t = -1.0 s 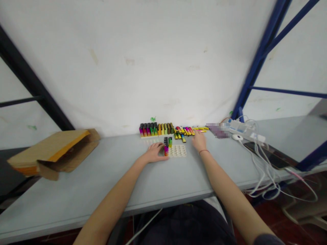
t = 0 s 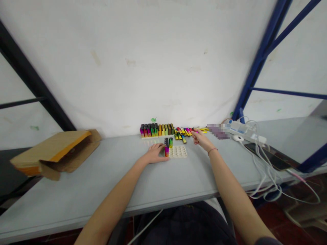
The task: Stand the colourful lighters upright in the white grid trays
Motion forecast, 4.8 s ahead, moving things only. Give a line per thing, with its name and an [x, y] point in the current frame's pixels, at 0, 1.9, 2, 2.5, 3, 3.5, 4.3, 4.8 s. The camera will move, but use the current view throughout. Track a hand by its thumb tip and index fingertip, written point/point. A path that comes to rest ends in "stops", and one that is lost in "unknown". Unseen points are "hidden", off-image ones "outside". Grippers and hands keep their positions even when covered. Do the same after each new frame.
red and yellow lighter: [195, 135] [183, 138] [180, 138] [174, 140] [172, 145] stops
right hand: [191, 132]/[193, 133] [182, 134]/[181, 140] [180, 137]/[180, 140] [176, 138]/[174, 138] [173, 143]/[170, 140] [171, 147]/[168, 142] [177, 141]/[172, 137] [199, 139]/[200, 139]

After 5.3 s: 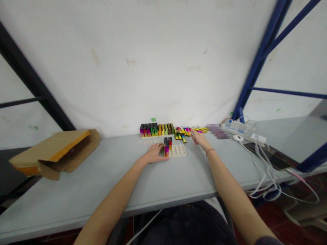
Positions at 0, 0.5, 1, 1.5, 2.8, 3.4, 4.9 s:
yellow lighter: [194, 135] [193, 137] [189, 138] [185, 139] [171, 147] stops
blue and yellow lighter: [184, 139] [184, 139] [184, 139] hidden [184, 139] [186, 140] [191, 137]

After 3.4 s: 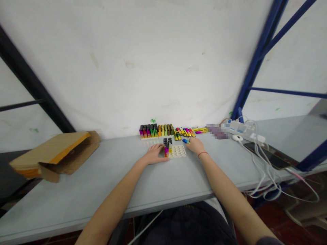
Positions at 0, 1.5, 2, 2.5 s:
blue and yellow lighter: [185, 141] [190, 137] [188, 137] [175, 142]
right hand: [188, 144]/[188, 142] [193, 129]/[189, 139] [188, 128]/[188, 135] [172, 145]/[173, 144]

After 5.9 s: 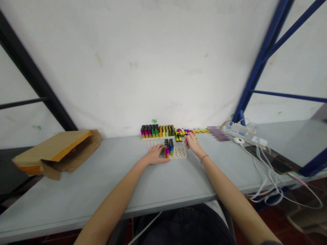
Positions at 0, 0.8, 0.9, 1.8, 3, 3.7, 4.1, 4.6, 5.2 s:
purple and orange lighter: [186, 140] [173, 150] [173, 150] stops
yellow lighter: hidden hidden hidden hidden hidden [198, 145] [198, 145] [197, 144] [187, 134]
red and yellow lighter: hidden hidden hidden [193, 135] [195, 138] [192, 145] stops
right hand: [184, 135]/[186, 139] [172, 152]/[174, 147] [173, 152]/[174, 146] [196, 131]/[196, 129] [198, 138]/[198, 134] [200, 139]/[200, 138] [199, 140]/[197, 142] [198, 146]/[197, 149] [186, 130]/[186, 135]

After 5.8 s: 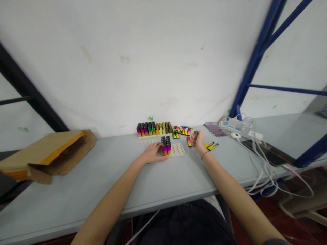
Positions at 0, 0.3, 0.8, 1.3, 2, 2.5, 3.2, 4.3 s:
yellow lighter: [191, 134] [194, 135] [187, 137] [174, 140] stops
red and yellow lighter: [189, 142] [189, 142] hidden hidden hidden hidden [188, 137] [184, 138]

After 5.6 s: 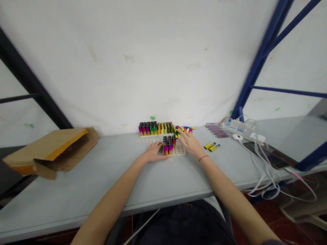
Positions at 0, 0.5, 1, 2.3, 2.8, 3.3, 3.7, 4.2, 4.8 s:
yellow lighter: [215, 147] [204, 143] [196, 141] hidden hidden hidden [178, 143] [176, 144] [174, 146]
yellow lighter: [210, 145] [210, 145] [210, 145] [210, 145] [210, 145] [210, 145] [204, 143] [199, 142] [193, 140]
right hand: [181, 138]/[180, 132] [200, 142]/[204, 142] [195, 137]/[197, 138] unknown

